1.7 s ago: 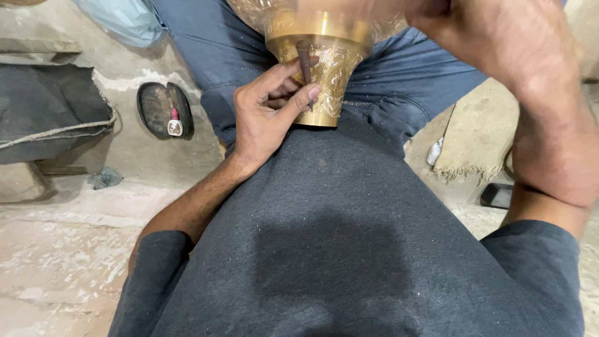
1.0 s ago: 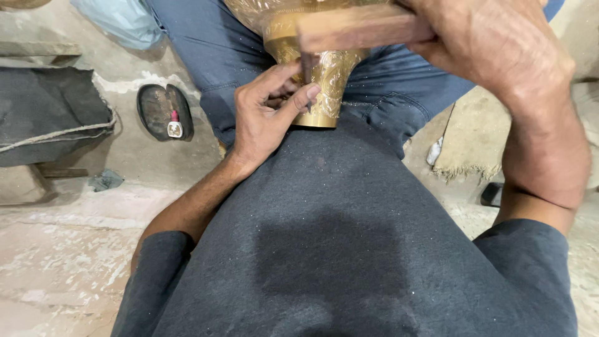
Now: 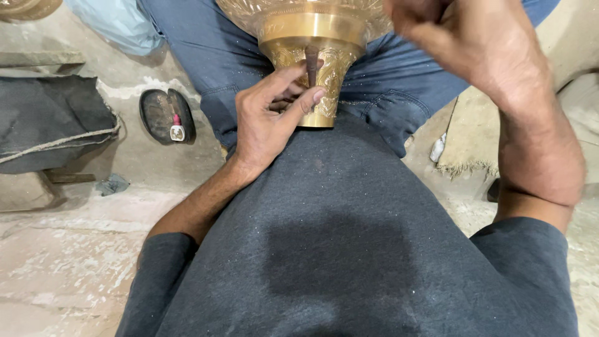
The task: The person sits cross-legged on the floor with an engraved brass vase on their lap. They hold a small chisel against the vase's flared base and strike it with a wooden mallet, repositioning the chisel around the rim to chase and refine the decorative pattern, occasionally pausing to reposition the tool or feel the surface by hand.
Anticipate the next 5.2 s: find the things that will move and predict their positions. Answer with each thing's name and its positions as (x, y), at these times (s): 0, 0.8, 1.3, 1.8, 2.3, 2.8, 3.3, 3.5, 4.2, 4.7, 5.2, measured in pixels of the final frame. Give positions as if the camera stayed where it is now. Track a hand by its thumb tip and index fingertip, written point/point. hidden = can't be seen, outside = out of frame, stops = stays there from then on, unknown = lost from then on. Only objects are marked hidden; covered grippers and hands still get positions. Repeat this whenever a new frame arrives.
small metal chisel: (312, 73) (310, 71) (313, 73) (316, 71) (318, 70) (323, 68) (337, 70) (352, 71) (351, 63) stops
wooden mallet stick: (416, 7) (378, 19) (446, 3) (411, 16) (386, 32) (409, 14) (429, 26) (407, 47) (404, 31) (411, 25) (448, 20)
left hand: (320, 95)/(310, 62) (319, 92)/(311, 63) (319, 92)/(311, 62) (321, 92)/(313, 61) (323, 91)/(317, 62) (325, 91)/(319, 61) (339, 94)/(335, 64) (345, 93)/(345, 67) (348, 85)/(347, 56) (348, 83)/(348, 52) (348, 84)/(351, 52)
right hand: (413, 24)/(428, 20) (412, 29)/(430, 13) (417, 36)/(417, 5) (406, 47)/(414, 20) (406, 43)/(411, 5) (406, 44)/outside (421, 50)/(437, 13) (411, 65)/(424, 28) (415, 28)/(426, 36) (415, 39)/(429, 16) (412, 48)/(435, 26)

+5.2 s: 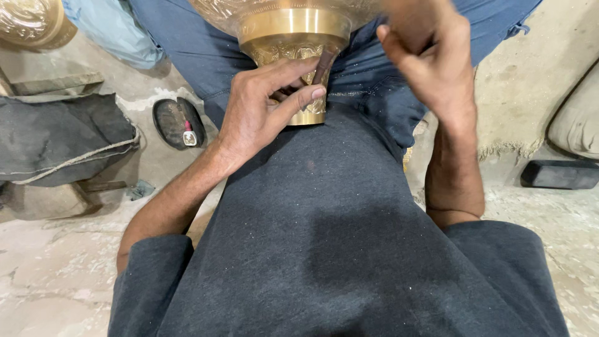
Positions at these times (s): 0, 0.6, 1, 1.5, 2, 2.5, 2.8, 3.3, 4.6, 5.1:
small metal chisel: (320, 73) (321, 73) (321, 75) (319, 76) (293, 58) (302, 35) (316, 39) (307, 48) hidden hidden
wooden mallet stick: (412, 21) (372, 39) (376, 28) (375, 45) (397, 27) (440, 18) (405, 14) (391, 13) (386, 106) (386, 106)
left hand: (318, 95)/(319, 64) (319, 95)/(317, 64) (319, 95)/(320, 63) (318, 98)/(318, 65) (298, 78)/(297, 50) (314, 54)/(302, 25) (326, 54)/(314, 24) (322, 63)/(310, 43) unknown
right hand: (382, 50)/(400, 28) (378, 53)/(396, 34) (390, 52)/(400, 35) (385, 54)/(403, 36) (400, 48)/(419, 27) (416, 40)/(444, 34) (432, 36)/outside (452, 30)/outside unknown

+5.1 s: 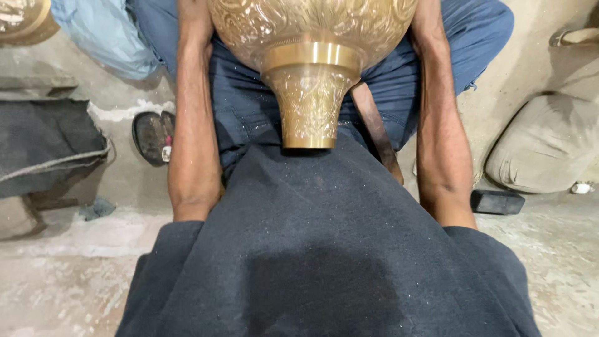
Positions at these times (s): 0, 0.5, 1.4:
small metal chisel: hidden (183, 35) (306, 63)
wooden mallet stick: (377, 131) (377, 131) (368, 21)

